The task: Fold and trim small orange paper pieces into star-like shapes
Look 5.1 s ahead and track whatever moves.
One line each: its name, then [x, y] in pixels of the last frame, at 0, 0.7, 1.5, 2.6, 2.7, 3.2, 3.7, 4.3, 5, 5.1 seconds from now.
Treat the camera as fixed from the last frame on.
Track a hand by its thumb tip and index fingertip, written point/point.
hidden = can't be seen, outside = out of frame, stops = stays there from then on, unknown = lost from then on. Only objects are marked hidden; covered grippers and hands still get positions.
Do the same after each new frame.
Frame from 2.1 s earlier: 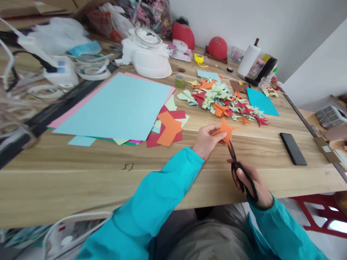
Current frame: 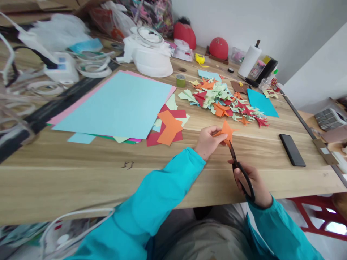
black scissors: [237, 166] [237, 167] [237, 167] [252, 149] [255, 146] [262, 147] stops
left hand: [230, 135]/[229, 134] [229, 134]/[228, 136] [229, 133]/[227, 135] [224, 130]/[223, 130] [223, 129]/[222, 131] [227, 134]/[221, 130] [231, 139]/[228, 145] [227, 138]/[225, 138] [225, 136]/[222, 135] [226, 136]/[220, 134]
right hand: [234, 168]/[228, 162] [233, 168]/[227, 164] [233, 169]/[228, 167] [252, 156]/[253, 149] [258, 152]/[258, 146] [229, 136]/[229, 123] [229, 139]/[227, 123] [226, 141]/[230, 123] [226, 136]/[222, 136] [226, 136]/[223, 135]

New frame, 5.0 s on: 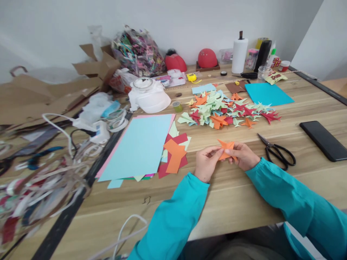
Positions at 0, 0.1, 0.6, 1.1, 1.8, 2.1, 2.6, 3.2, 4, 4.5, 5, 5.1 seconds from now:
left hand: [225, 150]/[223, 148] [225, 150]/[221, 148] [230, 157]/[229, 147] [228, 155]/[229, 153] [225, 150]/[223, 151] [225, 150]/[221, 151] [225, 150]/[221, 152] [224, 149]/[219, 151] [226, 152]/[219, 148] [226, 153]/[222, 148] stops
right hand: [224, 151]/[222, 150] [224, 151]/[224, 149] [228, 143]/[228, 147] [227, 145]/[227, 147] [225, 151]/[225, 149] [226, 152]/[226, 146] [224, 153]/[225, 148] [225, 152]/[226, 149] [225, 153]/[224, 149] [227, 154]/[224, 145] stops

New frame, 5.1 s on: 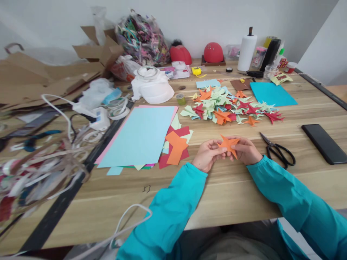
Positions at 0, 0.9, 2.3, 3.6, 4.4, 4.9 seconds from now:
orange folded paper star: [229, 145] [229, 143] [230, 143] [231, 139] stops
right hand: [231, 147]/[226, 140] [229, 150]/[224, 138] [232, 149]/[225, 137] [231, 143]/[231, 141] [228, 144]/[229, 148] [230, 142]/[231, 147]

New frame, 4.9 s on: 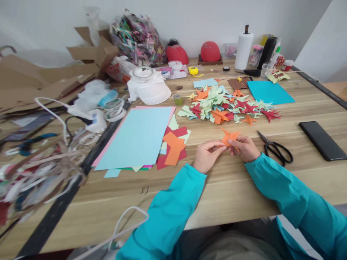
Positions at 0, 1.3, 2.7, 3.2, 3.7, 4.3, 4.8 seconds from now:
left hand: [227, 148]/[226, 146] [225, 146]/[222, 146] [225, 144]/[221, 144] [224, 144]/[220, 144] [224, 144]/[220, 144] [226, 144]/[219, 139] [225, 145]/[217, 140]

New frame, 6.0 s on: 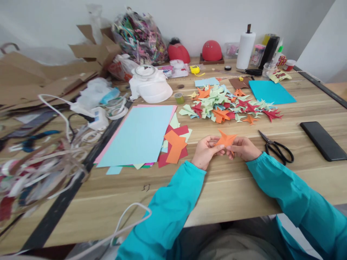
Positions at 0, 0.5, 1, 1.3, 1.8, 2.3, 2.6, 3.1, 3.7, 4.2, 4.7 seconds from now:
left hand: [228, 145]/[221, 140] [226, 145]/[222, 140] [228, 146]/[224, 141] [227, 145]/[224, 138] [224, 142]/[225, 136] [222, 140]/[222, 133] [226, 145]/[222, 136] [227, 145]/[223, 138] [227, 146]/[224, 140] [226, 144]/[222, 142] [223, 140]/[220, 137]
right hand: [227, 148]/[226, 150] [228, 147]/[228, 149] [227, 148]/[228, 150] [228, 144]/[228, 147] [231, 140]/[232, 145] [228, 142]/[235, 148] [230, 139]/[232, 144] [225, 146]/[228, 147] [225, 148]/[228, 148] [226, 148]/[229, 145] [225, 147]/[224, 146]

